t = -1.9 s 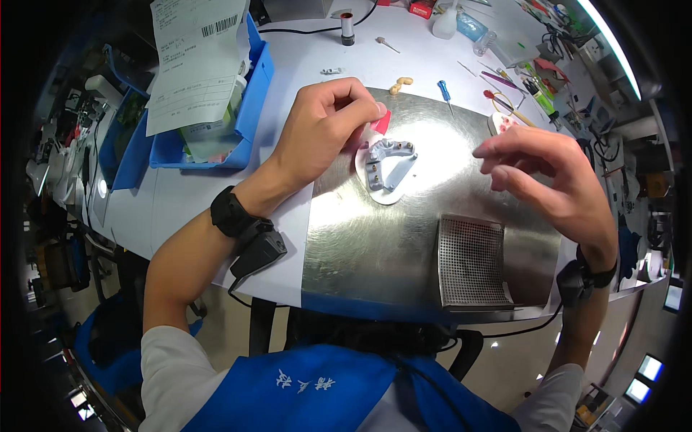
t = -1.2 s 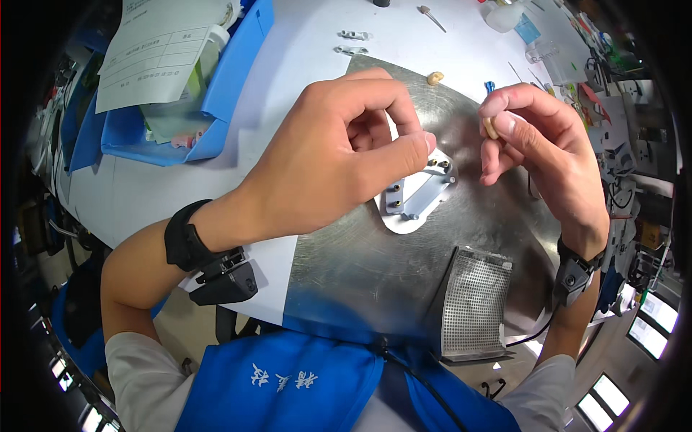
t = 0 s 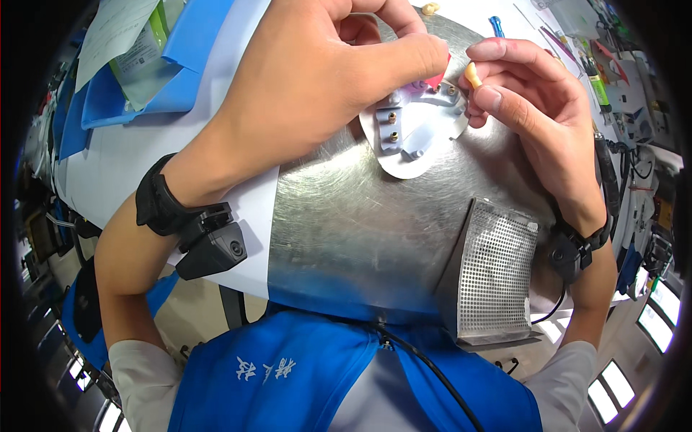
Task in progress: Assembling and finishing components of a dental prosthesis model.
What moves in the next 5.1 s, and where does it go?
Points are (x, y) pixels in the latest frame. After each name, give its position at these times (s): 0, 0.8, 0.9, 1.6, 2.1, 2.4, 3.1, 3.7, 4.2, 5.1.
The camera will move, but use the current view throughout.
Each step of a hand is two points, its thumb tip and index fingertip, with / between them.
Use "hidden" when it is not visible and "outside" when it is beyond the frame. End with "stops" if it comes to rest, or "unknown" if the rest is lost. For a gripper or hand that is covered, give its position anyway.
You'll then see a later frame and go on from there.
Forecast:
red articulating paper: (437, 76) (431, 90) (430, 91) (430, 86) (438, 80) (443, 76) (451, 70) (451, 70) (438, 73) (428, 96)
tooth-colored dental bridge: (472, 75) hidden hidden (441, 84) (454, 86) (456, 86) (455, 75) (455, 77) (481, 41) (486, 69)
left hand: (447, 59)/(429, 67) (452, 67)/(424, 72) (451, 69)/(423, 73) (458, 63)/(435, 73) (421, 63)/(403, 80) (417, 71)/(404, 88) (418, 88)/(408, 99) (413, 99)/(404, 108) (409, 75)/(398, 83) (442, 61)/(409, 74)
right hand: (493, 94)/(476, 52) (483, 95)/(472, 70) (481, 97)/(471, 71) (475, 97)/(462, 66) (494, 94)/(486, 70) (506, 92)/(490, 63) (514, 82)/(497, 53) (508, 88)/(497, 58) (525, 46)/(512, 27) (523, 72)/(494, 46)

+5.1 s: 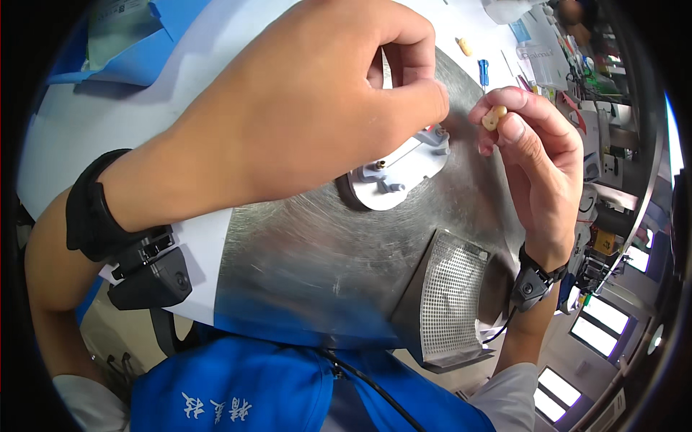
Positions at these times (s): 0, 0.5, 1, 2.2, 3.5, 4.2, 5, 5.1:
tooth-colored dental bridge: (493, 117) (448, 130) (451, 127) (448, 129) (467, 129) hidden hidden hidden
left hand: (452, 97)/(414, 102) (404, 130)/(393, 105) (401, 152)/(393, 123) (382, 165)/(378, 130) (390, 165)/(391, 117) (389, 171)/(392, 118) (391, 180)/(396, 119) (390, 178)/(396, 117)
right hand: (512, 121)/(490, 90) (464, 149)/(467, 123) (478, 143)/(479, 116) (494, 132)/(483, 105) (488, 139)/(479, 102) (482, 133)/(488, 104) (487, 147)/(493, 115) (482, 140)/(487, 109)

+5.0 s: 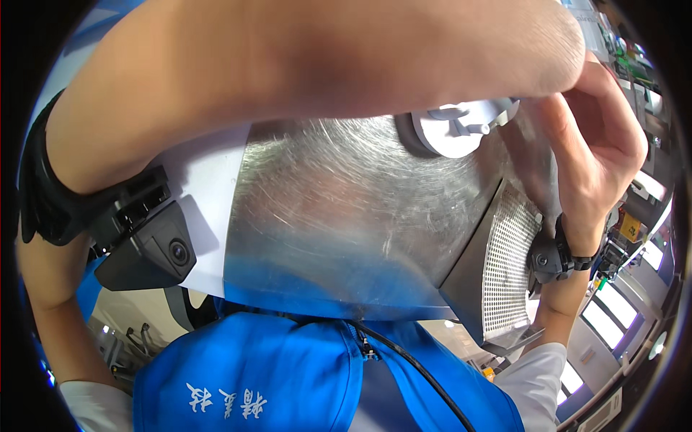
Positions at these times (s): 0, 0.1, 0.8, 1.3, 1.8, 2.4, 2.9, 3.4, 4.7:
red articulating paper: hidden hidden (506, 40) (508, 52) (530, 39) (514, 76) (502, 82) (500, 110) (552, 110)
tooth-colored dental bridge: hidden hidden (523, 59) (535, 60) (559, 58) (533, 71) (516, 66) (498, 94) (549, 93)
white dental arch model: (461, 124) (461, 124) (464, 82) (500, 115) (492, 66) (468, 59) (505, 33) (516, 57) (519, 121)
left hand: (451, 109)/(454, 40) (450, 107)/(455, 36) (485, 95)/(504, 25) (497, 81)/(514, 11) (505, 69)/outside (501, 59)/(553, 25) (476, 70)/(507, 53) (439, 73)/(489, 70) (462, 109)/(559, 63)
right hand: (547, 93)/(554, 59) (545, 83)/(550, 50) (545, 100)/(532, 62) (509, 115)/(528, 39) (526, 100)/(552, 43) (534, 98)/(524, 31) (522, 98)/(524, 63) (515, 118)/(525, 78) (558, 127)/(555, 97)

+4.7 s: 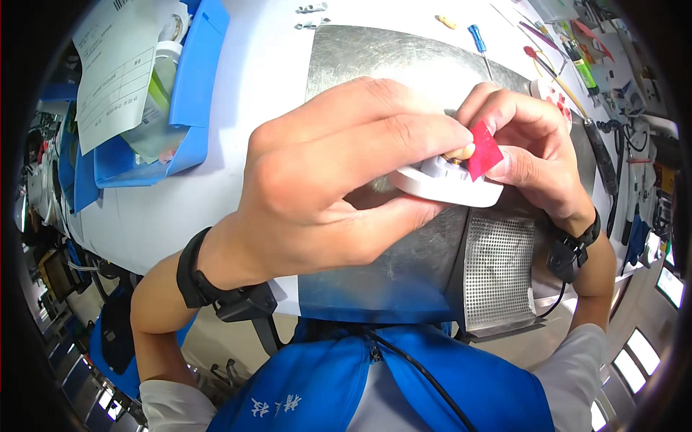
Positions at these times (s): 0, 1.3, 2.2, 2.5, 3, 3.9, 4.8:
red articulating paper: (483, 150) (479, 149) (480, 96) stops
tooth-colored dental bridge: (460, 152) (454, 153) (461, 132) (490, 110) hidden hidden hidden
white dental arch model: (449, 178) (442, 184) (450, 160) (473, 138) stops
left hand: (405, 187)/(455, 129) (410, 195)/(449, 134) (442, 180)/(457, 77) (478, 173)/(471, 86) (472, 176)/(475, 91) (457, 163)/(472, 88) (474, 169)/(480, 87)
right hand: (489, 164)/(478, 143) (489, 167)/(478, 141) (482, 155)/(504, 142) (497, 123)/(501, 105) (497, 117)/(496, 99) (491, 153)/(500, 116) (501, 115)/(498, 105)

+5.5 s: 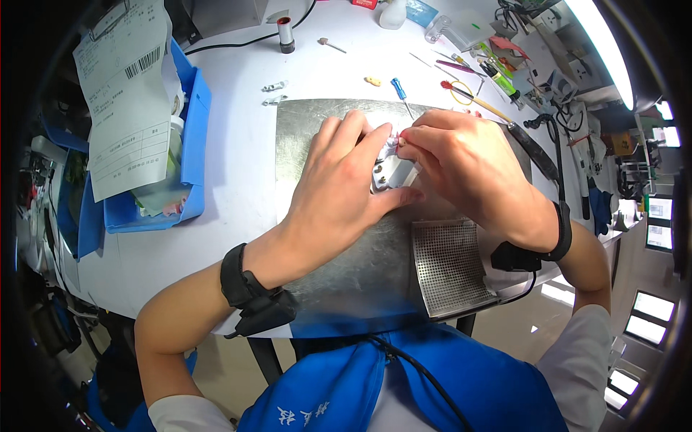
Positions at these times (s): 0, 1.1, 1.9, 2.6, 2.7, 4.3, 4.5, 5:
black rotary handpiece: (533, 151) (533, 151) (533, 151) (533, 151) (533, 151) (522, 160) (505, 157) (506, 140)
left hand: (412, 195)/(397, 131) (419, 192)/(396, 131) (415, 188)/(395, 136) (418, 188)/(394, 138) (419, 189)/(395, 137) (506, 164)/(516, 133) (496, 163)/(483, 152) (497, 117)/(492, 104)
right hand: (418, 151)/(418, 143) (420, 150)/(416, 141) (420, 148)/(419, 142) (420, 151)/(419, 138) (420, 155)/(418, 138) (527, 169)/(541, 151) (510, 172)/(523, 160) (522, 165)/(521, 163)

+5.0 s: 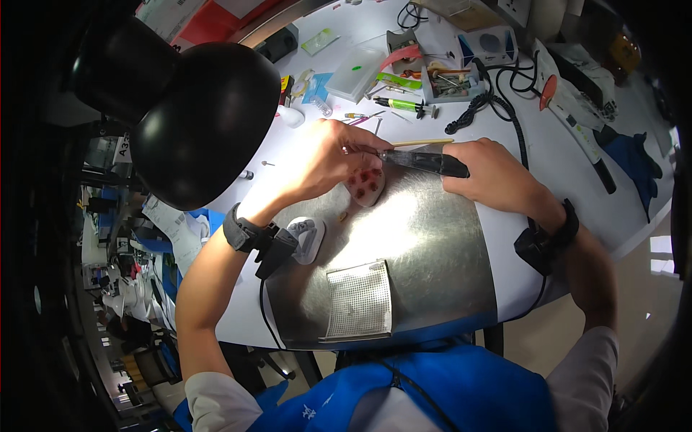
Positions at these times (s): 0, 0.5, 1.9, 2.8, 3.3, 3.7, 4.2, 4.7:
black rotary handpiece: (428, 162) (428, 158) (424, 154) (431, 178) (428, 164) (430, 144) (428, 174) (373, 202)
white block with red spots: (365, 181) (365, 181) (365, 181) hidden hidden (352, 165) (282, 150) (266, 169)
small metal dental bur: hidden hidden (364, 149) hidden hidden (384, 117) (386, 168) hidden
left hand: (379, 159)/(382, 144) (376, 103)/(381, 84) (350, 153)/(373, 141) (388, 182)/(389, 170) (398, 171)/(384, 122) (365, 176)/(337, 147) (299, 149)/(274, 137) (332, 253)/(313, 208)
right hand: (453, 181)/(464, 174) (454, 174)/(455, 159) (446, 169)/(450, 156) (434, 195)/(438, 183) (438, 185)/(443, 163) (435, 165)/(439, 143) (446, 183)/(433, 159) (363, 210)/(353, 198)

